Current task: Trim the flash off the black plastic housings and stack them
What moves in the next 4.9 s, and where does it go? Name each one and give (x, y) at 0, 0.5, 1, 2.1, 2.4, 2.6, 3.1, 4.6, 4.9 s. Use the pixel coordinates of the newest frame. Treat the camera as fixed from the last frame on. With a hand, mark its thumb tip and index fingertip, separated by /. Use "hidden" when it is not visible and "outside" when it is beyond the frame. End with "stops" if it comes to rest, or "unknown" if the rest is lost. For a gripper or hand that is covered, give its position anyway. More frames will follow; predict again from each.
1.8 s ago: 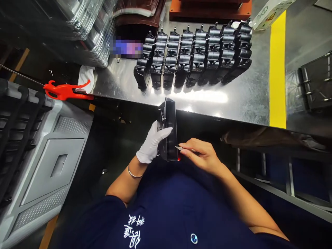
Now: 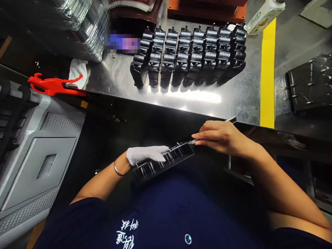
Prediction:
black plastic housing: (164, 162) (169, 155) (173, 148) (179, 143) (177, 139) (176, 142) (185, 156) (177, 152) (179, 144)
slim metal trimming knife: (212, 131) (199, 128) (204, 129) (208, 145) (209, 141) (207, 142) (203, 142) (206, 155) (197, 144)
right hand: (197, 144)/(192, 140) (194, 128)/(188, 130) (200, 130)/(192, 131) (193, 152)/(207, 151) (205, 141)/(203, 146) (203, 140)/(203, 147) (200, 140)/(205, 150) (197, 163)/(207, 160) (187, 146)/(189, 146)

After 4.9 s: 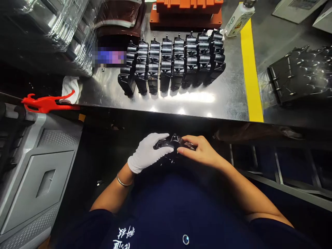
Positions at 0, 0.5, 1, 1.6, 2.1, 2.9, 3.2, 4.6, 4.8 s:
black plastic housing: (172, 147) (158, 139) (161, 142) (163, 143) (161, 140) (163, 143) (163, 143) (171, 135) (164, 133)
slim metal trimming knife: (189, 146) (187, 133) (185, 140) (188, 144) (190, 142) (190, 161) (189, 157) (211, 137) (198, 141)
left hand: (169, 147)/(168, 134) (159, 136)/(162, 132) (160, 137)/(165, 135) (162, 138)/(166, 136) (160, 138)/(165, 135) (165, 151)/(166, 134) (165, 147)/(167, 139) unknown
right hand: (179, 149)/(182, 148) (185, 134)/(176, 137) (180, 140)/(178, 141) (180, 144)/(179, 143) (186, 143)/(184, 143) (181, 178)/(189, 169) (179, 171)/(189, 163) (192, 141)/(193, 127) (185, 142)/(185, 131)

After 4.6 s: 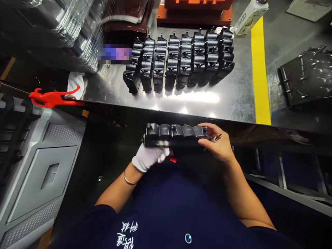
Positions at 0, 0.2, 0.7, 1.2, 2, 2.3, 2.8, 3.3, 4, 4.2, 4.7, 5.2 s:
black plastic housing: (174, 135) (167, 132) (163, 138) (162, 142) (165, 142) (166, 143) (169, 147) (160, 137) (164, 139) (163, 139) (162, 140) (161, 140)
slim metal trimming knife: (215, 138) (201, 142) (197, 142) (188, 149) (191, 145) (192, 140) (204, 138) (200, 143) (187, 133) (188, 140) stops
right hand: (195, 141)/(196, 127) (188, 142)/(188, 131) (185, 138)/(184, 142) (182, 161)/(185, 155) (182, 150)/(187, 150) (189, 139)/(190, 144) (188, 145)/(198, 150) (191, 143)/(189, 152) (185, 133)/(179, 139) (186, 136)/(180, 141) (184, 142)/(179, 145) (184, 138)/(179, 141)

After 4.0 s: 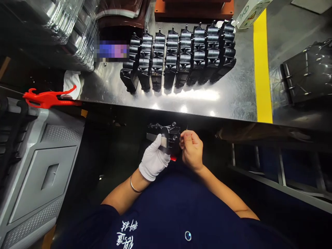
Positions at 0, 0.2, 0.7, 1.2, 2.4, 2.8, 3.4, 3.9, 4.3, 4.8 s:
black plastic housing: (163, 138) (163, 139) (161, 140) (160, 140) (150, 138) (150, 137) (149, 137) (148, 137) (159, 138) (162, 140)
slim metal trimming knife: (187, 133) (187, 140) (189, 142) (188, 140) (188, 144) (191, 141) (195, 151) (194, 151) (204, 150) (205, 148)
left hand: (161, 136)/(164, 131) (160, 137)/(162, 132) (160, 140)/(166, 130) (165, 141)/(168, 137) (165, 145)/(164, 141) (164, 140)/(162, 132) (166, 141)/(161, 131) (165, 140)/(162, 133) (169, 143)/(171, 141) (169, 143)/(173, 140)
right hand: (185, 133)/(179, 139) (186, 135)/(180, 140) (184, 142)/(179, 145) (184, 137)/(179, 141) (181, 142)/(180, 150) (185, 139)/(182, 138) (182, 142)/(179, 146) (180, 142)/(178, 147) (183, 158)/(189, 162) (183, 154)/(190, 158)

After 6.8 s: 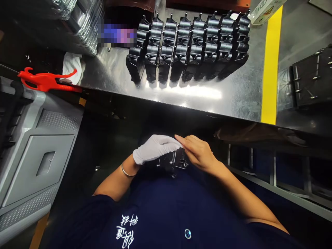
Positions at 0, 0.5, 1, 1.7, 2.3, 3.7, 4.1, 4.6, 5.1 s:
black plastic housing: (172, 158) (169, 156) (170, 156) (171, 153) (172, 155) (171, 157) (169, 150) (169, 147) (167, 149)
slim metal trimming knife: (191, 151) (190, 151) (190, 151) (190, 147) (190, 147) (187, 155) (190, 150) (190, 153) (200, 142)
left hand: (178, 145)/(182, 146) (175, 142)/(172, 144) (176, 143)/(172, 145) (174, 140)/(170, 144) (176, 140)/(171, 144) (178, 143)/(172, 145) (177, 136)/(169, 141) (172, 128)/(167, 137) (170, 125)/(169, 137)
right hand: (184, 145)/(174, 137) (185, 152)/(176, 142) (185, 151)/(176, 144) (185, 144)/(182, 151) (185, 146)/(184, 156) (181, 165)/(188, 161) (181, 157)/(187, 156) (184, 152)/(188, 160) (186, 137)/(184, 139)

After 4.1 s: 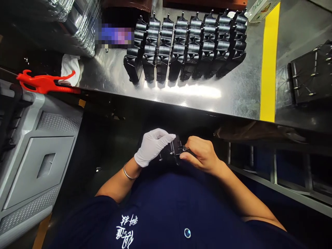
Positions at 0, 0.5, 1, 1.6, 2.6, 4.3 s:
black plastic housing: (168, 149) (168, 146) (166, 148) (167, 147) (170, 144) (321, 84)
slim metal trimming knife: (189, 149) (189, 152) (199, 140) (190, 145) (188, 148) hidden
left hand: (175, 135)/(169, 140) (171, 127)/(166, 136) (169, 124)/(168, 136) (169, 125)/(167, 135) (168, 127)/(165, 132) unknown
right hand: (180, 156)/(186, 155) (183, 151)/(187, 159) (185, 136)/(183, 138) (184, 143)/(182, 150) (178, 161)/(185, 154) (322, 94)/outside

